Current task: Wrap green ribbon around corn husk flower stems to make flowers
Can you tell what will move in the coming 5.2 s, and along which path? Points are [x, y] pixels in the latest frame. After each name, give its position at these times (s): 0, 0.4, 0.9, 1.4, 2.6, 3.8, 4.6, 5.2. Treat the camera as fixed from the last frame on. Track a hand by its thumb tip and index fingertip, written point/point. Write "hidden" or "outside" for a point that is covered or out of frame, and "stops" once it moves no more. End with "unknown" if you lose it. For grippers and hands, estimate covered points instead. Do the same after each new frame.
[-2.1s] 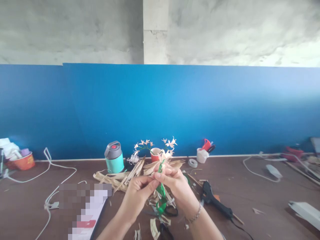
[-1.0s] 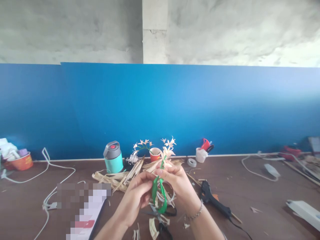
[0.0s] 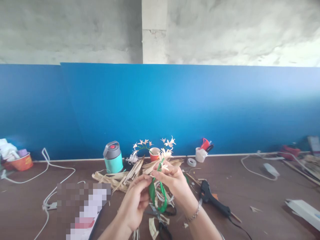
corn husk flower with stem: [163, 160] [166, 161] [164, 163] [163, 165] [141, 154] [134, 155] [151, 174] [152, 179]
green ribbon: [158, 199] [156, 198] [154, 199] [155, 201] [158, 201] [149, 176] [151, 197] [148, 193]
left hand: [153, 178]/[148, 181] [150, 177]/[147, 180] [153, 177]/[151, 185] [153, 175]/[151, 181] [148, 171]/[142, 178] [144, 170]/[144, 179] [150, 177]/[148, 181] [150, 179]/[148, 180]
right hand: [154, 173]/[155, 178] [154, 174]/[162, 185] [153, 177]/[164, 191] [153, 178]/[156, 188] [151, 181]/[153, 192] [146, 182]/[143, 192] [146, 179]/[145, 190] [146, 180]/[145, 187]

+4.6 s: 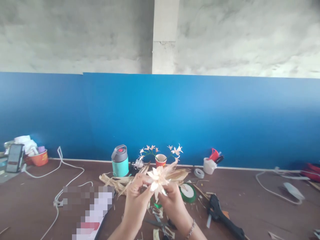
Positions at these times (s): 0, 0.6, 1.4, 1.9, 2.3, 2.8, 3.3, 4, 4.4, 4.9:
corn husk flower with stem: [158, 181] [159, 187] [144, 164] [151, 161] [154, 162] [146, 157] [132, 152] [152, 160] [158, 162] [153, 162]
green ribbon: [158, 205] [155, 201] [156, 180] [163, 214] [159, 215] [152, 199] [154, 198] [162, 203] [166, 204] [153, 189]
left hand: [157, 184]/[155, 188] [157, 187]/[155, 188] [152, 176]/[148, 184] [157, 180]/[153, 185] [158, 181]/[156, 185] [150, 173]/[148, 178] [136, 168]/[136, 166] [154, 176]/[150, 181] [157, 178]/[153, 184] [155, 178]/[149, 187]
right hand: [153, 186]/[151, 197] [153, 187]/[151, 194] [151, 188]/[153, 200] [158, 178]/[153, 180] [158, 187]/[159, 190] [154, 190]/[155, 200] [164, 221]/[177, 228] [163, 177]/[157, 172] [157, 180]/[154, 185] [158, 193]/[157, 199]

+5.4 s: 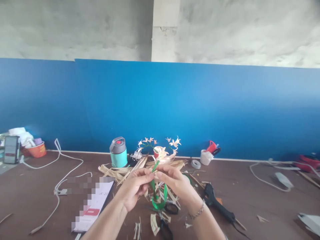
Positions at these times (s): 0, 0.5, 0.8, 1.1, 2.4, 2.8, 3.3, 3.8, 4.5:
corn husk flower with stem: [160, 159] [164, 162] [167, 159] [161, 159] [171, 163] [174, 164] [171, 164] [168, 170] [165, 168]
green ribbon: [159, 199] [160, 201] [157, 197] [159, 195] [160, 201] [156, 213] [158, 209] [158, 211] [161, 224]
left hand: [157, 175]/[150, 178] [162, 185]/[153, 183] [153, 175]/[153, 181] [158, 176]/[153, 183] [160, 183]/[152, 187] [157, 195]/[151, 202] [163, 191]/[163, 197] [164, 194]/[159, 203] [160, 201]/[159, 200]
right hand: [156, 174]/[153, 172] [156, 179]/[159, 181] [155, 172]/[159, 180] [154, 177]/[154, 175] [155, 172]/[159, 179] [159, 180]/[161, 184] [158, 182]/[158, 188] [160, 194]/[158, 196] [162, 191]/[158, 195]

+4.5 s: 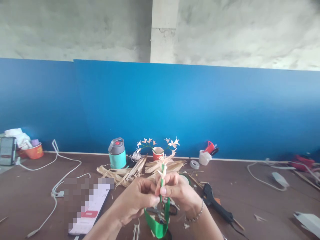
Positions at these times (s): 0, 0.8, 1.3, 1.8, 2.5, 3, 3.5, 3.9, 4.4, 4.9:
corn husk flower with stem: [163, 168] [161, 165] [165, 165] [159, 162] [155, 165] [161, 163] [159, 160] [156, 160] [159, 159] [161, 160]
green ribbon: [159, 225] [158, 221] [162, 223] [160, 218] [157, 215] [158, 214] [158, 217] [157, 220] [155, 222] [154, 219]
left hand: [158, 201]/[157, 200] [163, 195]/[156, 194] [163, 196]/[158, 195] [159, 188]/[159, 196] [159, 190]/[157, 191] [160, 189]/[154, 189] [155, 184]/[153, 192] [156, 187]/[152, 194] [154, 187]/[153, 195] [156, 190]/[155, 197]
right hand: [161, 192]/[157, 195] [161, 185]/[160, 188] [164, 185]/[162, 194] [160, 179]/[159, 187] [158, 181]/[157, 189] [160, 180]/[156, 184] [155, 175]/[155, 183] [154, 175]/[156, 182] [157, 175]/[161, 184] [157, 183]/[160, 187]

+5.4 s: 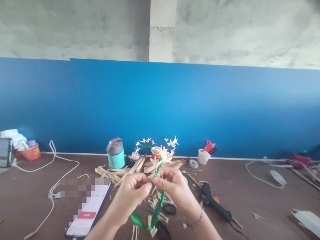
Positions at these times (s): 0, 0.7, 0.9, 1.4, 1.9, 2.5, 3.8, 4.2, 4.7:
corn husk flower with stem: [162, 160] [158, 160] [157, 160] [158, 158] [158, 160] [151, 158] [159, 160] [161, 160] [162, 161]
green ribbon: [150, 221] [155, 212] [157, 208] [153, 216] [146, 223] [152, 209] [154, 217] [151, 211] [153, 213]
left hand: [152, 185]/[149, 193] [150, 188]/[145, 196] [150, 187]/[147, 194] [155, 185]/[151, 192] [154, 192]/[150, 194] [151, 185]/[147, 191] [157, 190]/[155, 199] [156, 189]/[157, 192] [158, 183]/[157, 197]
right hand: [153, 179]/[157, 183] [149, 180]/[155, 185] [149, 178]/[155, 182] [151, 178]/[157, 182] [155, 183]/[156, 186] [152, 178]/[155, 182] [158, 185]/[157, 192] [160, 182]/[158, 189] [160, 184]/[158, 191]

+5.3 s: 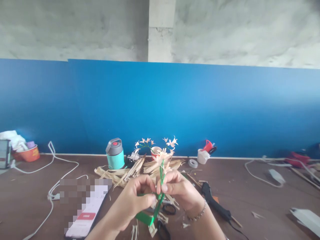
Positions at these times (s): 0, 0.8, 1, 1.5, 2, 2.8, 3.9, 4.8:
corn husk flower with stem: [162, 163] [162, 164] [161, 164] [165, 165] [161, 164] [158, 159] [158, 162] [157, 166]
green ribbon: [150, 216] [152, 221] [152, 221] [151, 222] [152, 217] [153, 210] [151, 210] [159, 208]
left hand: [156, 199]/[155, 195] [156, 200]/[158, 197] [155, 198]/[155, 198] [162, 192]/[158, 200] [157, 198]/[155, 199] [156, 186]/[151, 191] [154, 188]/[154, 192] [143, 192]/[151, 194]
right hand: [161, 188]/[159, 193] [161, 189]/[158, 193] [161, 189]/[158, 193] [163, 195]/[160, 196] [160, 189]/[157, 191] [156, 180]/[155, 181] [155, 184]/[155, 188] [161, 186]/[165, 193]

